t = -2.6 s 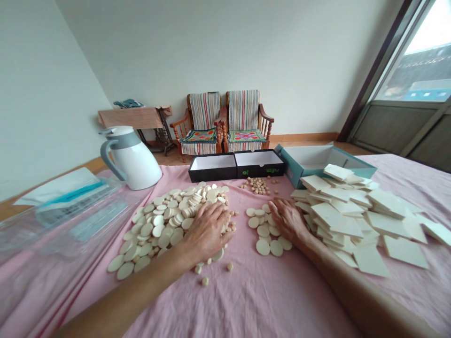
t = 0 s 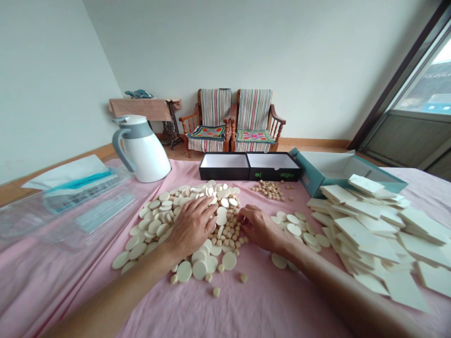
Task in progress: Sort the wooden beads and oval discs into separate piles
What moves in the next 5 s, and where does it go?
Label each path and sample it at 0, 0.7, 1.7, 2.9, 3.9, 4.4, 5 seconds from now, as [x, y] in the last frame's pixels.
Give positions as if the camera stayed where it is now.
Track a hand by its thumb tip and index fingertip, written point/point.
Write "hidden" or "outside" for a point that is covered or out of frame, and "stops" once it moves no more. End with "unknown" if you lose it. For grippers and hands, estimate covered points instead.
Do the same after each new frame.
small wooden bead: [246, 240] hidden [242, 241] [271, 193] hidden hidden hidden
right hand: [249, 226]/[239, 225] [247, 228]/[239, 225] [251, 242]/[246, 240] [275, 201]/[266, 195] [243, 197]/[236, 194] [254, 205]/[247, 202] [275, 220]/[265, 218]

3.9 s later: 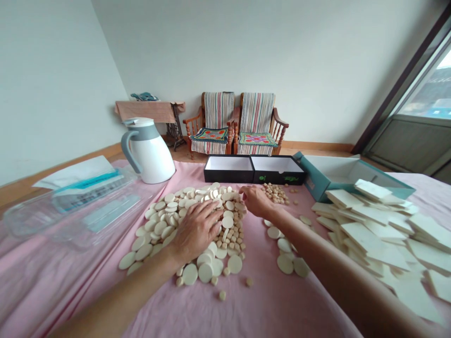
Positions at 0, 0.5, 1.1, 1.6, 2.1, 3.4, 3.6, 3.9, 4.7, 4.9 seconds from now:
small wooden bead: hidden hidden hidden hidden hidden hidden hidden [235, 216] [272, 189] hidden
right hand: [248, 199]/[241, 196] [260, 208]/[252, 205] [281, 223]/[271, 221] [254, 214]/[248, 213] [256, 216]/[250, 214] [262, 199]/[257, 198] [266, 194]/[262, 193] [239, 221]/[232, 215] [273, 193]/[265, 191] [256, 215]/[250, 213]

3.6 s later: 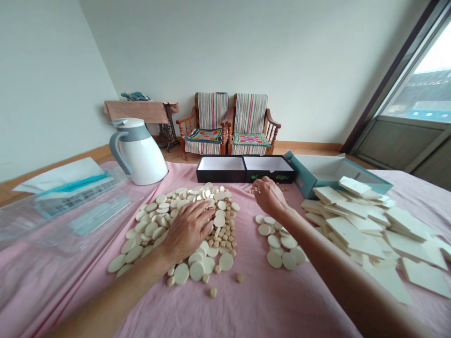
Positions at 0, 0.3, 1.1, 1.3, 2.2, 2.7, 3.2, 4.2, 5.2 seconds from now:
small wooden bead: hidden [226, 215] [262, 188] hidden hidden hidden hidden hidden hidden
small wooden bead: hidden hidden [239, 220] [239, 220] [258, 192] hidden hidden hidden hidden
right hand: [256, 192]/[253, 192] [230, 220]/[223, 214] [263, 192]/[256, 190] [247, 213]/[241, 212] [261, 196]/[256, 195] [241, 216]/[235, 217] [242, 215]/[236, 213] [243, 226]/[236, 225] [239, 233]/[232, 233]

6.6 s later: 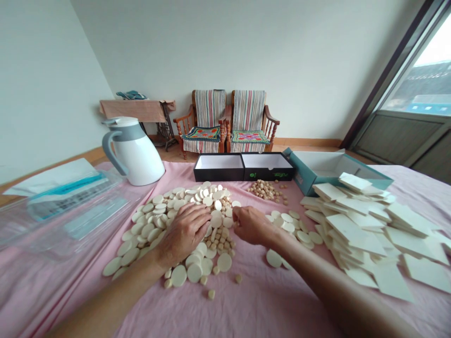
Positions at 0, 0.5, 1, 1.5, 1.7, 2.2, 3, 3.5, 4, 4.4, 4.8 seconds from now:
pale oval wooden disc: [236, 204] [236, 204] [236, 204] [236, 204] [236, 204] [236, 204] [236, 204] [236, 204] [236, 204] [235, 206] [268, 211]
small wooden bead: hidden hidden hidden hidden [227, 237] [245, 204] hidden hidden hidden hidden hidden
small wooden bead: hidden hidden hidden hidden hidden hidden [224, 220] [224, 220] [244, 200] hidden hidden
right hand: [242, 223]/[237, 220] [243, 228]/[237, 227] [244, 231]/[235, 228] [240, 230]/[233, 229] [235, 239]/[227, 240] [249, 208]/[242, 204] [227, 227]/[220, 222] [231, 223]/[225, 219] [249, 201]/[244, 198] [242, 212]/[234, 209] [274, 215]/[262, 210]

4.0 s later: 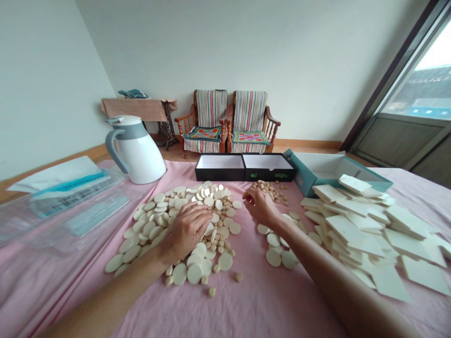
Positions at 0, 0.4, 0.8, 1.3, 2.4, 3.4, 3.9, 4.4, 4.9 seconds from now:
pale oval wooden disc: [237, 204] [236, 206] [269, 212] hidden hidden hidden hidden hidden hidden
small wooden bead: hidden hidden hidden hidden hidden hidden hidden [217, 221] [221, 200]
left hand: [209, 221]/[216, 218] [208, 221]/[216, 217] [208, 220]/[216, 216] [208, 220]/[216, 215] [207, 221]/[216, 218] [209, 223]/[215, 218] [213, 223]/[213, 220] [225, 221]/[225, 222] [220, 209]/[223, 209]
right hand: [250, 201]/[244, 198] [243, 212]/[235, 209] [275, 216]/[263, 210] [240, 232]/[234, 225] [237, 217]/[233, 212] [246, 229]/[240, 223] [281, 215]/[279, 205] [292, 213]/[287, 208] [292, 215]/[286, 209]

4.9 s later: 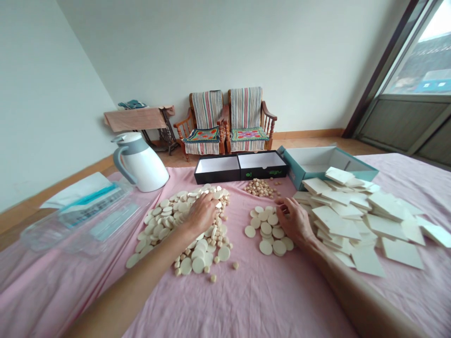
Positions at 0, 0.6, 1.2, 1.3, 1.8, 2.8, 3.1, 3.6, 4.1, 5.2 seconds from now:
small wooden bead: [235, 266] [235, 266] [235, 266] [235, 266] [235, 266] [235, 266] [235, 266] [240, 251] [237, 198] hidden
small wooden bead: hidden hidden [229, 246] [229, 244] [238, 204] [245, 186] hidden hidden hidden hidden
left hand: [217, 209]/[220, 209] [217, 206]/[218, 209] [234, 236]/[239, 236] [230, 241]/[235, 244] [236, 205]/[243, 205] [244, 196]/[249, 193] [240, 264]/[249, 253] [237, 255]/[241, 256] [236, 202]/[240, 202] [236, 185]/[240, 183]

